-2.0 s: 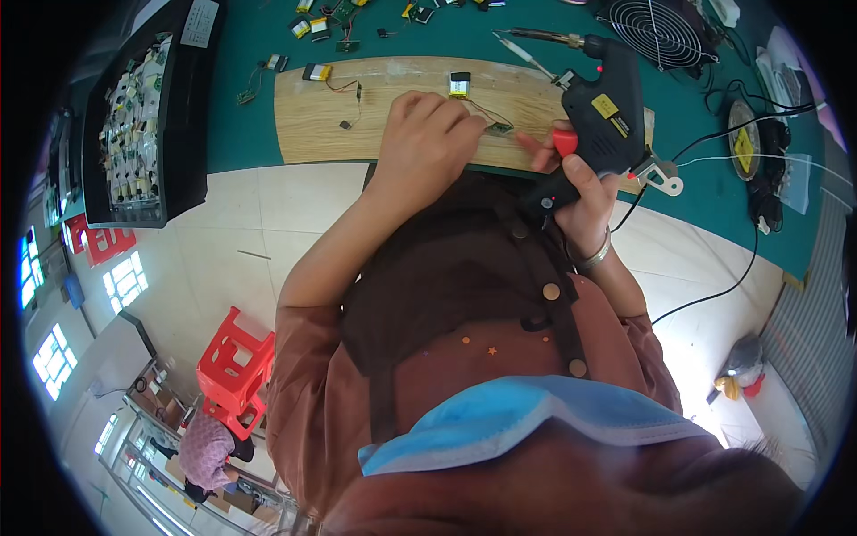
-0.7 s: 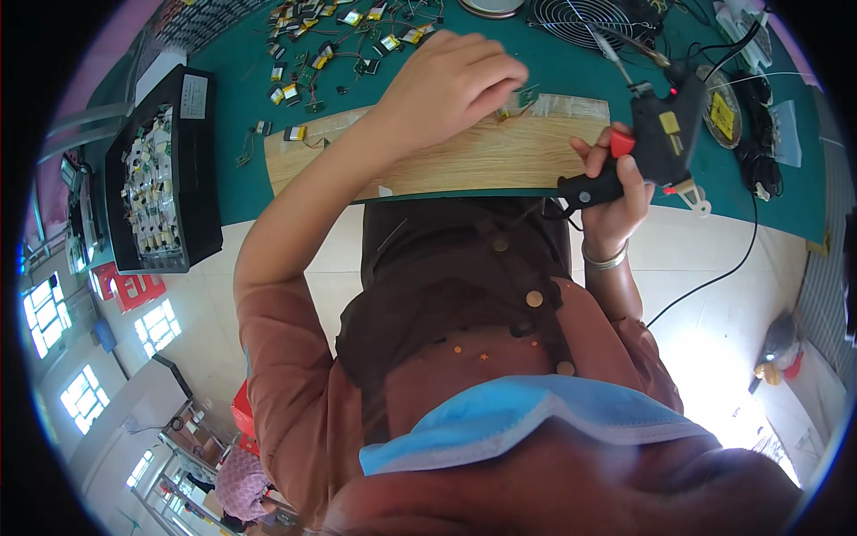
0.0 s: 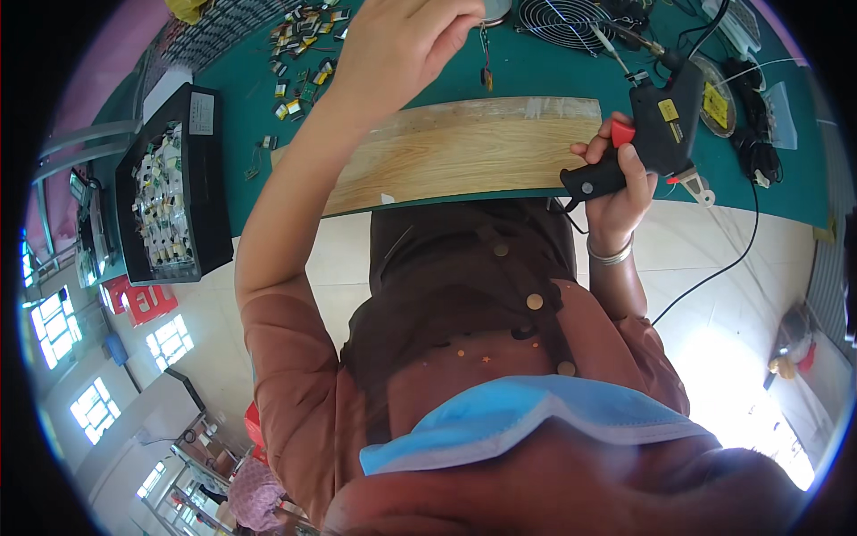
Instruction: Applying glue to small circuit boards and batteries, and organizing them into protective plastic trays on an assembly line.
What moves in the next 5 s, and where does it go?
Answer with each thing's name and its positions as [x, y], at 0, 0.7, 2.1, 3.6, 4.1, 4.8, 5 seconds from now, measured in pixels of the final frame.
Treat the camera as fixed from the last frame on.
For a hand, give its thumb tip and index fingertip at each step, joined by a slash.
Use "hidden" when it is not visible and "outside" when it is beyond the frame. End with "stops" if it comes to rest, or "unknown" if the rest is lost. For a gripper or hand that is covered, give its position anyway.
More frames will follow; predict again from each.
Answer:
black soldering gun with red trigger: [663, 123] [650, 126] [510, 80] [507, 78] [508, 79] [573, 141] [567, 160]
green circuit board with wired battery: [482, 27] [494, 123] [464, 119] stops
left hand: [480, 25]/[484, 13] [456, 120]/[476, 114] [437, 130]/[439, 124] [432, 136]/[434, 128] [439, 129]/[435, 123] [450, 130]/[447, 125] [451, 128]/[448, 124]
right hand: [628, 148]/[615, 114] [618, 152]/[607, 121] [490, 118]/[480, 101] [488, 119]/[479, 102] [488, 119]/[478, 103] [546, 188]/[544, 162] [542, 206]/[538, 192]

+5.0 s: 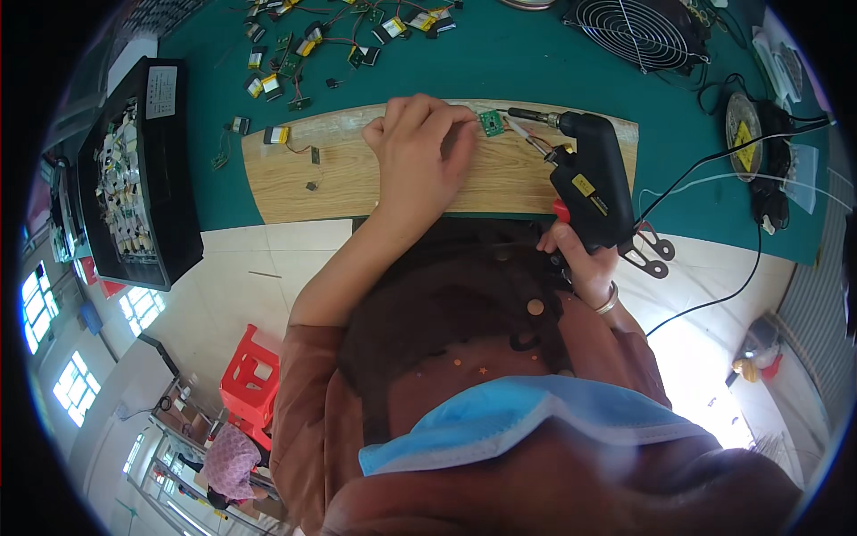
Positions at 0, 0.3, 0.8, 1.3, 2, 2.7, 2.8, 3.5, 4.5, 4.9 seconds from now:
black soldering gun with red trigger: [593, 184] [582, 194] [573, 197] [572, 197] [574, 196] [574, 196] [573, 195] [570, 192] [581, 196] [581, 192]
right hand: [557, 229]/[555, 211] [546, 237]/[543, 221] [532, 239]/[541, 221] [531, 238]/[543, 216] [539, 234]/[540, 227] [542, 231]/[542, 226] [533, 235]/[542, 219] [533, 235]/[542, 214] [542, 236]/[554, 212] [543, 230]/[553, 212]

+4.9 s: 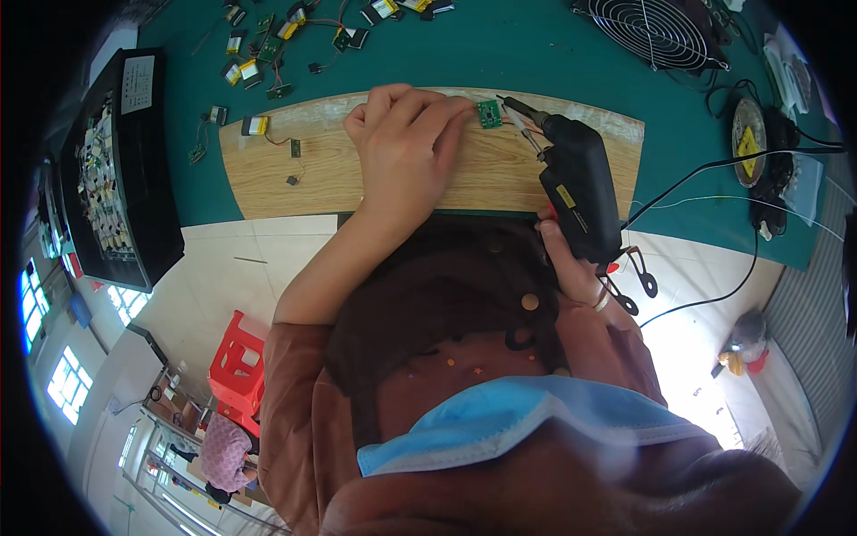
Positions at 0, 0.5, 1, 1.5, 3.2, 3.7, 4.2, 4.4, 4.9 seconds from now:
black soldering gun with red trigger: [580, 189] [574, 189] [571, 190] [570, 189] [600, 179] [616, 180] [638, 183] stops
left hand: [461, 119]/[463, 108] [459, 113]/[459, 107] [463, 115]/[461, 106] [463, 116]/[463, 108] [456, 117]/[460, 106] [368, 45]/[383, 33] outside outside [444, 152]/[428, 132]
right hand: [538, 227]/[549, 208] [536, 230]/[548, 213] [536, 232]/[548, 206] [536, 234]/[548, 207] [554, 226]/[558, 205] [565, 224]/[567, 203] [591, 220]/[594, 201] [595, 224]/[596, 204] [590, 216]/[592, 196]

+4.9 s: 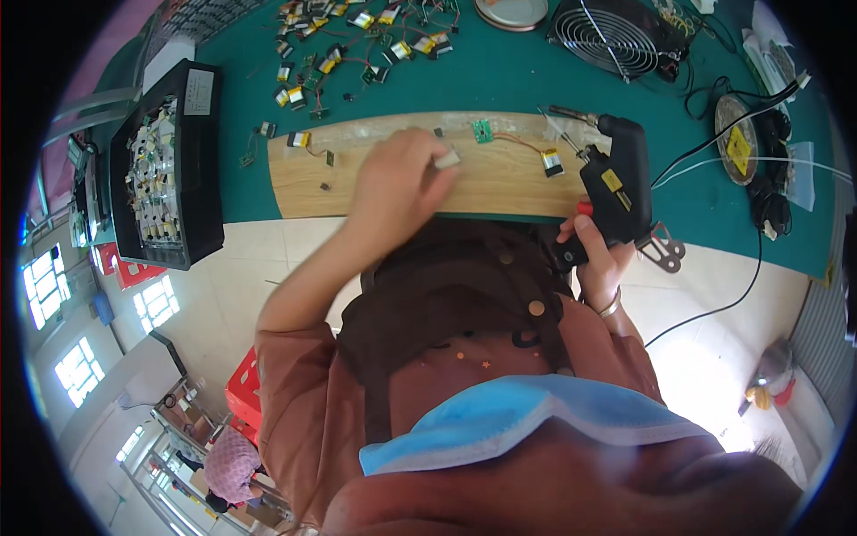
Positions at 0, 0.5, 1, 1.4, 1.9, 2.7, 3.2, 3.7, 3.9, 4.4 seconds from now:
black soldering gun with red trigger: [619, 182] [608, 187] [606, 190] [598, 192] [588, 196] [568, 214] [561, 213] [563, 213] [564, 212] [574, 213]
left hand: [450, 165]/[436, 148] [458, 169]/[455, 157] [462, 171]/[455, 165] [469, 173]/[461, 163] [468, 165]/[464, 157] [465, 155]/[455, 151] stops
right hand: [579, 218]/[581, 202] [569, 227]/[571, 210] [569, 231]/[570, 213] [563, 234]/[564, 217] [553, 241]/[555, 221] [539, 252]/[545, 234] [537, 247]/[547, 222] [538, 249]/[547, 226] stops

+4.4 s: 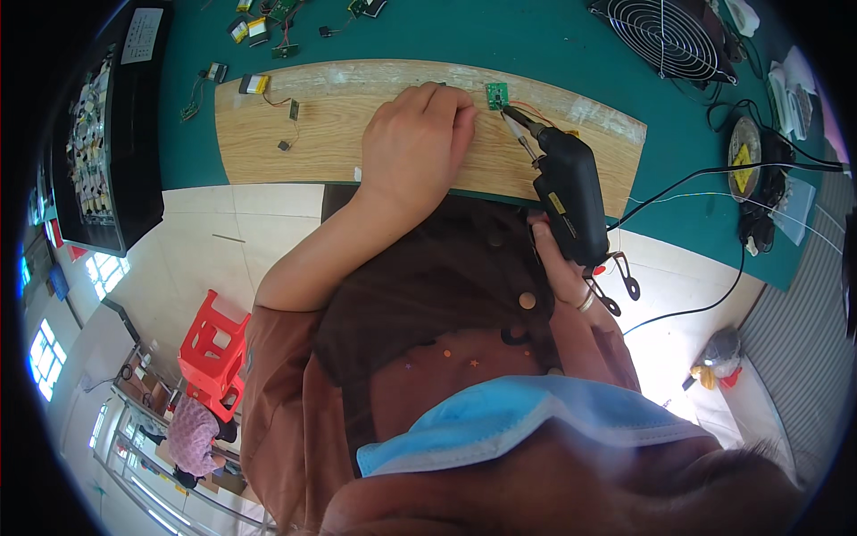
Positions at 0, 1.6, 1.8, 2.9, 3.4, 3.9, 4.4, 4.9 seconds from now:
black soldering gun with red trigger: [570, 196] [562, 196] [561, 196] [566, 195] [563, 194] [575, 192] [615, 203] [640, 208]
left hand: [468, 115]/[457, 112] [470, 119]/[467, 112] [472, 119]/[467, 112] [473, 120]/[468, 111] [473, 120]/[468, 111] [473, 119]/[468, 112] [489, 92]/[494, 74] [478, 103]/[472, 93]
right hand: [530, 232]/[541, 209] [524, 229]/[538, 209] [529, 226]/[544, 205] [528, 228]/[539, 207] [528, 227]/[541, 203] [530, 228]/[542, 205] [556, 235]/[560, 206] [578, 232]/[588, 202]

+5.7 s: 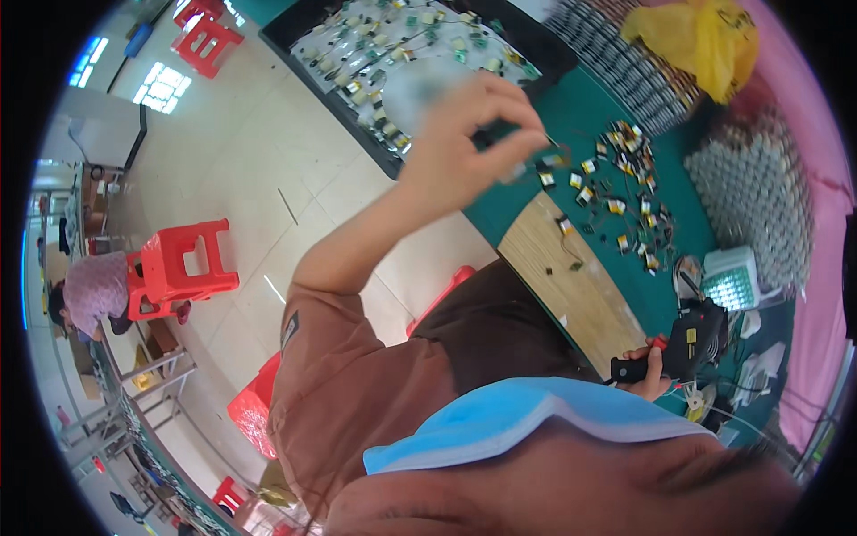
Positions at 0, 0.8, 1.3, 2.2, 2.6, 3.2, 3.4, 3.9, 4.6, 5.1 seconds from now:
black soldering gun with red trigger: [694, 342] [699, 315] [685, 327] [672, 319] [669, 325] [663, 324] [666, 329] [667, 319] [672, 324] [668, 312]
green circuit board with wired battery: [546, 142] [434, 120] [430, 112] stops
white paper sheet: hidden outside outside outside outside outside outside outside [362, 3] [386, 8]
left hand: [534, 146]/[529, 133] [430, 113]/[425, 110] [518, 3]/outside [512, 33]/[503, 21] [526, 43]/[501, 31] outside outside outside outside outside
right hand: [657, 349]/[659, 337] [667, 325]/[667, 313] [653, 338]/[659, 327] [644, 332]/[647, 322] [642, 335]/[649, 327] [643, 331]/[649, 324] [640, 340]/[647, 331] [640, 335]/[642, 324] [641, 339]/[644, 327] [638, 328]/[639, 318]

